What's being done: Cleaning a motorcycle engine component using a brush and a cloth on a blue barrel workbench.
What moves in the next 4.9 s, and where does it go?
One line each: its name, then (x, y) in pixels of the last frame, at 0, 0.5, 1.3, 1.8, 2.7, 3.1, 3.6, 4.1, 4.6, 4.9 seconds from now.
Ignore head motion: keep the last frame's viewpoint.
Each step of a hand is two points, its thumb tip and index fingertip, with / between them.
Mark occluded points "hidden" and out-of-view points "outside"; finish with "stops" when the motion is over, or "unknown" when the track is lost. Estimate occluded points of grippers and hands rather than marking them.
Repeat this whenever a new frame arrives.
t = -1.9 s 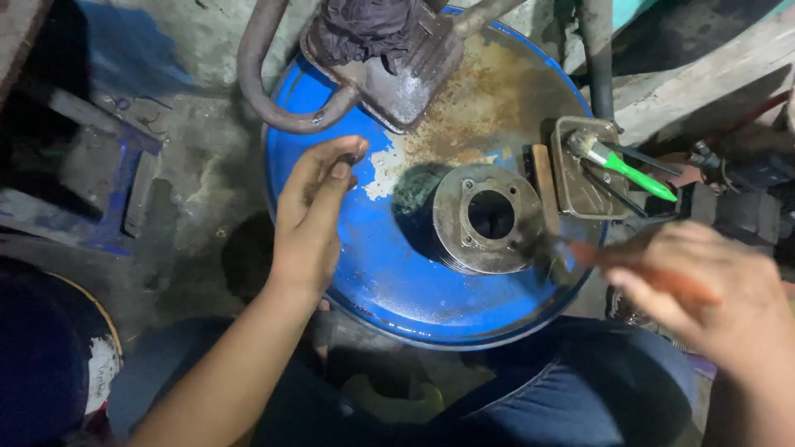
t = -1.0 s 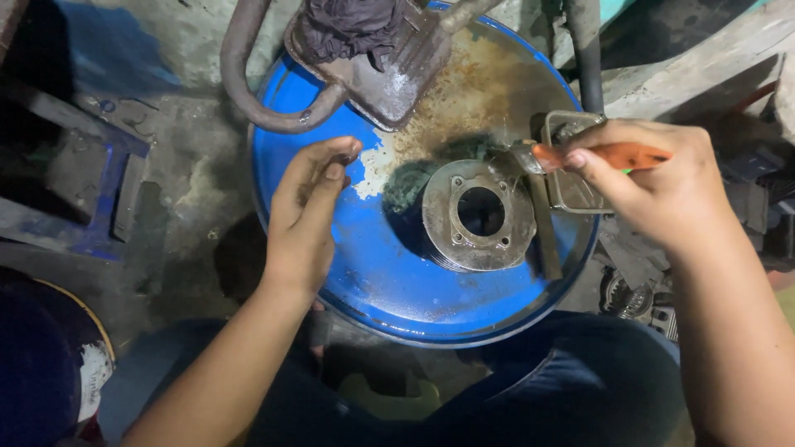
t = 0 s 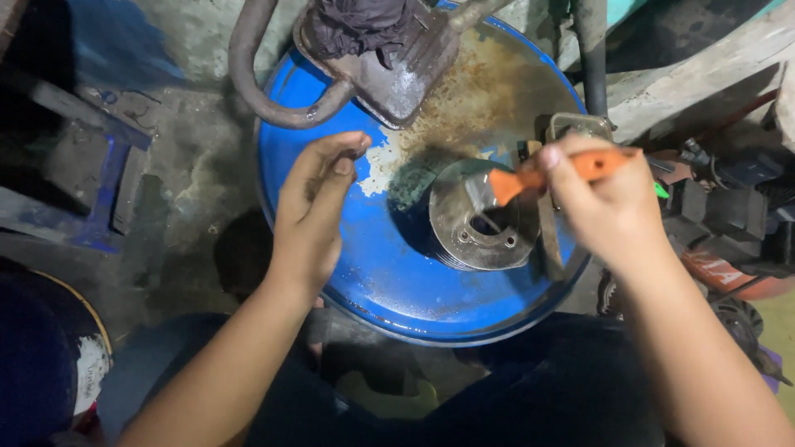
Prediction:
orange-handled paintbrush: (537, 179) (526, 177) (529, 276) (611, 206) (511, 215) (529, 198) (513, 211) (564, 203) (537, 319) (522, 201)
right hand: (548, 153)/(530, 173) (537, 145)/(515, 172) (523, 279)/(528, 282) (628, 191)/(630, 217) (515, 246)/(523, 229) (516, 214)/(560, 228) (503, 234)/(542, 240) (559, 208)/(600, 234) (528, 338)/(519, 314) (527, 186)/(522, 205)

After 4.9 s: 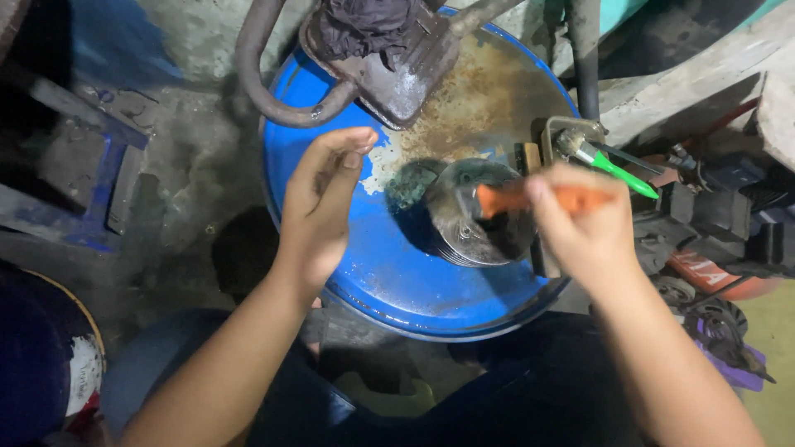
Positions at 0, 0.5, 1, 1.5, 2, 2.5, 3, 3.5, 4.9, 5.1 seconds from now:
orange-handled paintbrush: (522, 199) (491, 237) (619, 241) (751, 193) (648, 95) (630, 90) (638, 101) (629, 108) (609, 117) (614, 110)
left hand: (355, 153)/(370, 130) (352, 145)/(369, 126) (408, 134)/(418, 115) (498, 122)/(509, 116) (430, 89)/(451, 92) (442, 100)/(456, 102) (456, 104)/(466, 102) (465, 94)/(472, 93) (475, 85)/(481, 83) (455, 83)/(469, 81)
right hand: (526, 184)/(521, 202) (521, 217)/(515, 234) (600, 226)/(598, 254) (589, 200)/(590, 214) (536, 94)/(537, 128) (561, 92)/(586, 138) (575, 95)/(578, 137) (552, 111)/(545, 142) (526, 124)/(518, 149) (530, 119)/(545, 146)

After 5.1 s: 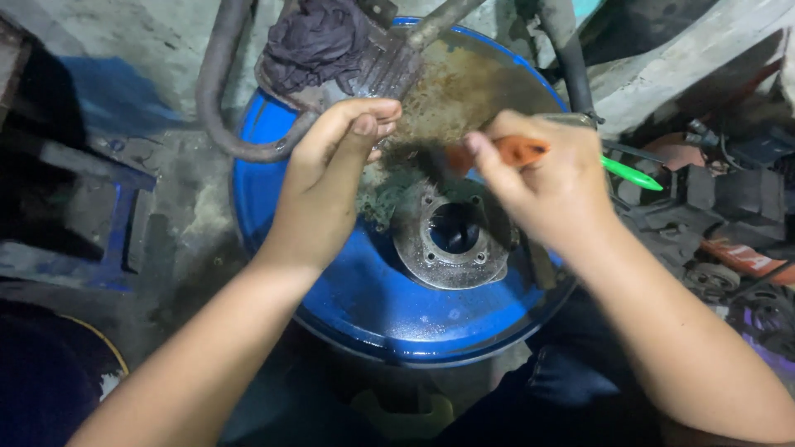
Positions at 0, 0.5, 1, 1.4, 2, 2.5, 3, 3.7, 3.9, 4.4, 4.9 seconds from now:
orange-handled paintbrush: (478, 155) (491, 152) (510, 143) (463, 230) (587, 150) (615, 153) (608, 161) (601, 169) stops
wooden wire brush: (539, 258) (539, 258) (539, 258) (539, 258) (539, 258) (539, 258) (539, 258) (554, 207) (553, 213) (601, 237) (524, 245)
left hand: (369, 118)/(397, 109) (359, 116)/(387, 101) (364, 115)/(392, 102) (368, 114)/(393, 101) (371, 119)/(389, 103) (387, 120)/(393, 102) (315, 81)/(306, 50) (474, 209)/(473, 134) (480, 267)/(485, 174) (456, 317)/(484, 158) (464, 303)/(465, 160)
right hand: (473, 138)/(495, 163) (487, 125)/(506, 167) (511, 111)/(538, 158) (446, 209)/(459, 242) (589, 118)/(587, 144) (618, 129)/(622, 158) (635, 123)/(660, 121) (522, 268)/(547, 219) (533, 267)/(552, 211) (561, 300)/(558, 230) (505, 321)/(508, 230)

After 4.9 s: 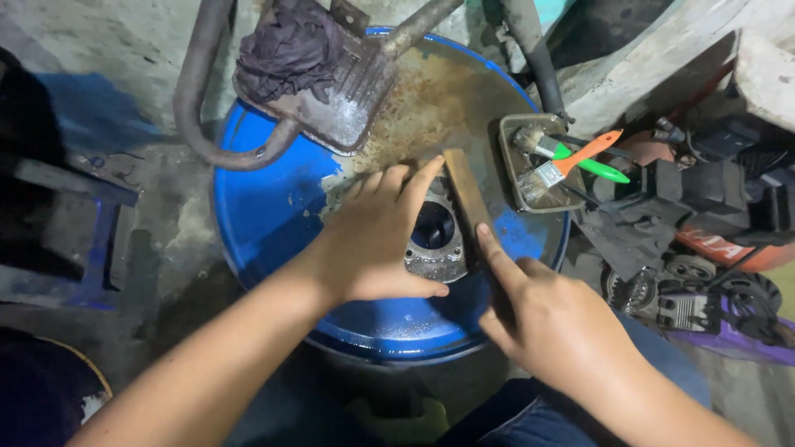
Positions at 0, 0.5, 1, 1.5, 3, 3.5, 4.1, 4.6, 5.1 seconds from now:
wooden wire brush: (477, 223) (473, 215) (466, 205) (460, 196) (471, 269) (470, 264) (477, 262) (486, 268) (438, 211)
left hand: (444, 297)/(438, 158) (444, 293)/(438, 168) (444, 290)/(440, 168) (446, 290)/(437, 169) (444, 294)/(436, 164) (446, 296)/(438, 166) (447, 296)/(439, 167) (447, 295)/(436, 169) (380, 185)/(377, 119)
right hand: (484, 312)/(483, 224) (477, 307)/(479, 219) (466, 285)/(475, 203) (470, 270)/(471, 191) (472, 362)/(477, 273) (471, 354)/(477, 271) (478, 362)/(488, 274) (491, 367)/(494, 275) (444, 287)/(440, 202)

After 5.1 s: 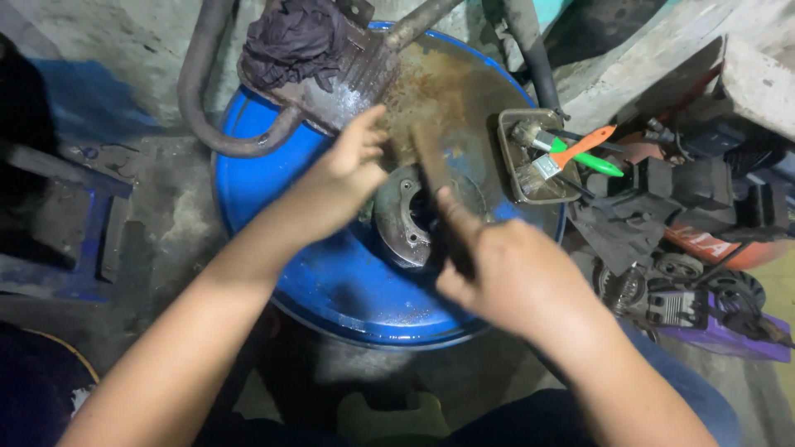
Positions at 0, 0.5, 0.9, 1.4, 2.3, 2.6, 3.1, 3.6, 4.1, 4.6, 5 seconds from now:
wooden wire brush: (443, 194) (414, 195) (419, 188) (411, 207) (433, 195) (413, 258) (481, 239) (509, 245) (490, 231) (490, 223) (489, 251)
left hand: (385, 170)/(381, 107) (350, 143)/(368, 86) (341, 142)/(359, 77) (343, 139)/(355, 73) (343, 123)/(334, 67) (346, 124)/(335, 66) (413, 202)/(409, 134) (441, 287)/(438, 169) (441, 283)/(440, 171) (446, 281)/(439, 176) (448, 278)/(441, 174)
right hand: (447, 272)/(442, 190) (415, 276)/(417, 190) (419, 267)/(426, 187) (419, 295)/(415, 204) (446, 278)/(434, 193) (445, 357)/(419, 266) (496, 326)/(487, 240) (514, 334)/(514, 248) (474, 298)/(492, 231) (478, 288)/(492, 221) (473, 322)/(493, 250)

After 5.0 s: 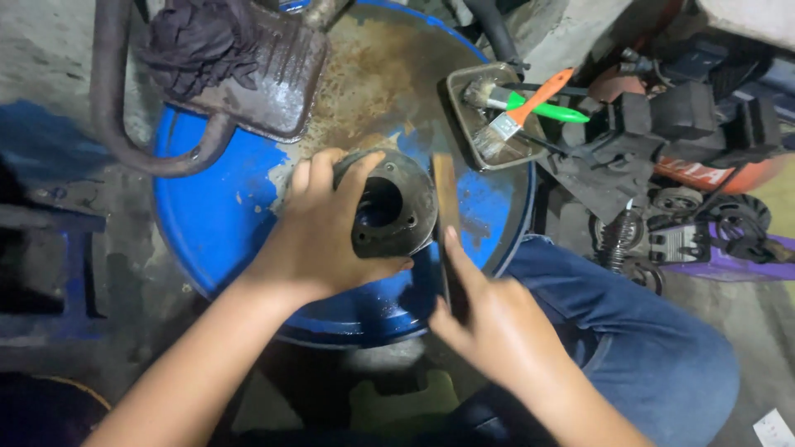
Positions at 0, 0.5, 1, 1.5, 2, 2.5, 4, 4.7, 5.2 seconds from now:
wooden wire brush: (447, 230) (446, 244) (453, 251) (462, 258) (441, 180) (426, 165) (462, 229) (464, 249) (441, 190)
right hand: (441, 305)/(452, 227) (435, 319)/(450, 240) (443, 335)/(458, 250) (471, 342)/(464, 256) (491, 248)/(441, 183) (479, 228)/(429, 166) (491, 310)/(462, 228) (480, 337)/(467, 248) (450, 269)/(443, 192)

